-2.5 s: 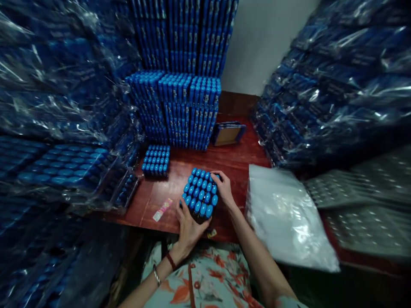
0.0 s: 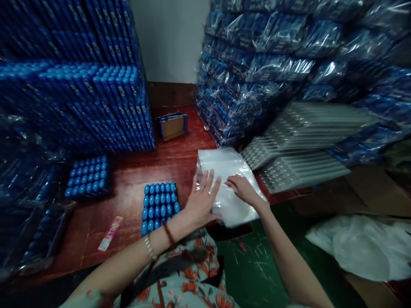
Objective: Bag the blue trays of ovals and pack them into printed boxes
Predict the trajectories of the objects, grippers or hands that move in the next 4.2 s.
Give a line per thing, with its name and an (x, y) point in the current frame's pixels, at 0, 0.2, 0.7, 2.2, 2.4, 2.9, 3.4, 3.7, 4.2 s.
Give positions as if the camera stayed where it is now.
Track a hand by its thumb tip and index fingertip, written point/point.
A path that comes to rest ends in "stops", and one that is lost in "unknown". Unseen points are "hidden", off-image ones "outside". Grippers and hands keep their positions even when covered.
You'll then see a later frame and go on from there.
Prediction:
blue tray of ovals: (160, 206) (160, 206) (160, 206) (160, 206) (160, 206) (160, 227) (160, 240) (159, 240) (157, 237)
shallow blue printed cardboard box: (161, 210) (161, 210) (161, 210) (161, 210) (161, 210) (161, 231) (159, 239) stops
clear plastic bag: (228, 186) (223, 184) (217, 182) (158, 166) (155, 151) (157, 181) (154, 181) (157, 184) (152, 186)
left hand: (219, 215)/(218, 178) (220, 189)/(225, 180) (205, 162)/(207, 161) (116, 164)/(124, 159) (112, 161)/(115, 152) (139, 203)/(143, 205) (135, 209)/(138, 211) (137, 216)/(139, 218) (131, 214)/(138, 212)
right hand: (226, 182)/(227, 187) (231, 180)/(231, 183) (217, 164)/(212, 162) (182, 165)/(177, 162) (182, 153)/(185, 147) (174, 194)/(171, 196) (173, 192)/(172, 192) (176, 200)/(175, 199) (180, 200)/(177, 196)

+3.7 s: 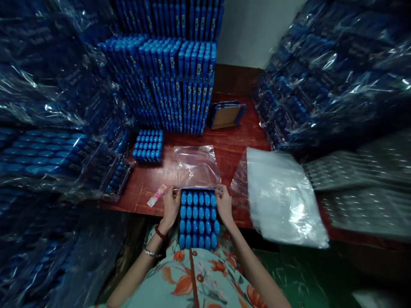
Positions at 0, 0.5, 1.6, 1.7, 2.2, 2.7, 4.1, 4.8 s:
blue tray of ovals: (198, 219) (199, 216) (200, 213) (200, 212) (200, 211) (198, 210) (205, 182) (200, 152)
shallow blue printed cardboard box: (198, 217) (198, 219) (199, 216) (199, 215) (199, 214) (198, 213) (205, 191) (198, 170)
clear plastic bag: (197, 168) (193, 168) (200, 203) (200, 203) (201, 202) (201, 200) (206, 185) (204, 152)
left hand: (180, 190)/(181, 192) (177, 187)/(181, 187) (176, 252)/(175, 232) (182, 251)/(175, 213) (186, 238)/(178, 207) (183, 236)/(185, 209) (177, 183)/(176, 186) (168, 129)/(162, 116)
right hand: (217, 190)/(215, 188) (222, 191)/(218, 186) (219, 254)/(221, 237) (214, 247)/(222, 217) (221, 230)/(218, 217) (211, 215)/(217, 211) (239, 190)/(233, 191) (241, 124)/(241, 131)

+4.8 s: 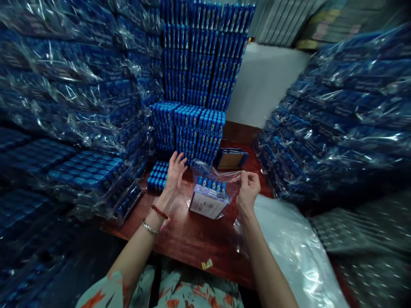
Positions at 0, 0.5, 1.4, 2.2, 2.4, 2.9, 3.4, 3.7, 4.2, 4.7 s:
blue tray of ovals: (211, 187) (211, 187) (212, 185) (210, 182) (211, 182) (210, 185) (212, 185) (213, 187) (205, 188) (195, 197)
shallow blue printed cardboard box: (208, 203) (208, 203) (210, 201) (209, 200) (209, 200) (209, 203) (212, 202) (212, 204) (204, 206) (194, 205)
clear plastic bag: (213, 188) (213, 184) (214, 182) (213, 184) (214, 185) (216, 191) (214, 193) (213, 198) (205, 200) (195, 201)
left hand: (188, 165)/(183, 154) (199, 164)/(199, 156) (204, 158)/(207, 158) (197, 159)/(202, 163) (198, 158)/(203, 163) (204, 198)/(209, 205) (200, 209)/(207, 214) (193, 209)/(199, 216) (186, 186)/(188, 184) (183, 173)/(188, 185)
right hand: (244, 170)/(244, 176) (248, 169)/(248, 175) (235, 166)/(238, 159) outside/(399, 193) (241, 213)/(235, 210) (212, 201)/(206, 186) (238, 188)/(236, 194) (235, 201)/(232, 207) (224, 193)/(223, 195) (217, 194)/(210, 194)

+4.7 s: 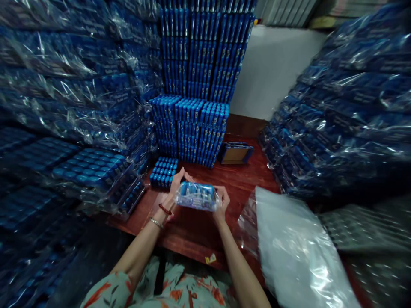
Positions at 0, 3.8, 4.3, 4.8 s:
blue tray of ovals: (196, 193) outside stops
shallow blue printed cardboard box: (196, 201) outside stops
clear plastic bag: (197, 197) outside stops
left hand: (185, 169)/(190, 181) (28, 148)/(37, 140) (36, 140)/(37, 141) (35, 149)/(39, 150)

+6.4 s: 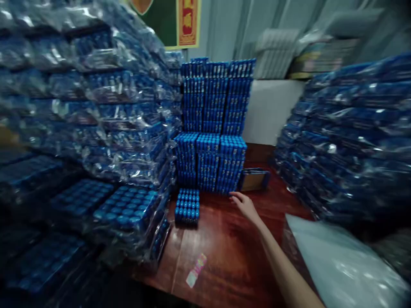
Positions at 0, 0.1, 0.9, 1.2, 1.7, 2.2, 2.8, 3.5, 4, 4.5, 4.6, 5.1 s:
blue tray of ovals: (187, 206) (187, 206) (200, 211) (223, 236) (223, 252) (218, 253) (272, 268) (235, 260) stops
shallow blue printed cardboard box: (254, 181) (254, 181) (261, 178) (275, 226) (235, 268) stops
clear plastic bag: hidden hidden hidden (347, 284) (347, 284) (347, 284) (347, 284) (347, 284) (337, 276) (335, 258) (324, 256) (299, 242)
right hand: (234, 197)/(229, 194) (250, 206)/(244, 203) (260, 178)/(257, 178) (273, 239)/(261, 234) (237, 246)/(237, 230) (224, 251)/(233, 227) (284, 266)/(283, 249) (305, 267)/(296, 249) (307, 287)/(306, 286) (309, 249)/(312, 261) (310, 246)/(310, 255) (299, 228)/(308, 240)

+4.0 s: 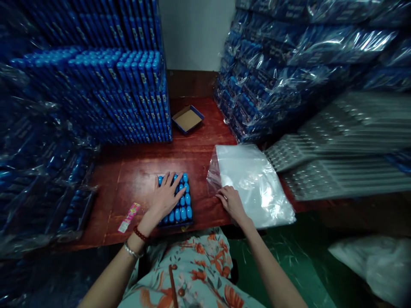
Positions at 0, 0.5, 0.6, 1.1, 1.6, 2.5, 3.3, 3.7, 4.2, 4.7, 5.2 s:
blue tray of ovals: (175, 199) (175, 199) (175, 199) (175, 199) (175, 199) (175, 199) (175, 199) (175, 199) (143, 239) (154, 234) (140, 234)
shallow blue printed cardboard box: (175, 204) (175, 204) (175, 204) (175, 204) (175, 204) (175, 204) (175, 204) (175, 204) (151, 236) (159, 233) (149, 234)
clear plastic bag: (234, 181) (228, 174) (220, 176) (196, 176) (182, 178) (175, 180) (147, 138) (159, 156) (166, 179) (171, 177) (172, 176)
left hand: (184, 189)/(182, 174) (203, 190)/(201, 164) (209, 179)/(213, 167) (196, 173)/(185, 167) (174, 173)/(177, 166) (162, 169)/(156, 174) (101, 135)/(109, 137) (137, 174)/(140, 180) (145, 200)/(150, 203) (154, 207)/(156, 212) (151, 199)/(152, 204)
right hand: (215, 195)/(215, 194) (212, 174)/(214, 181) (210, 173)/(212, 179) (200, 162)/(207, 169) (172, 158)/(186, 166) (180, 162)/(185, 163) (177, 133)/(175, 126) (175, 165)/(174, 160) (182, 192)/(179, 190) (189, 200)/(187, 192) (185, 189)/(188, 193)

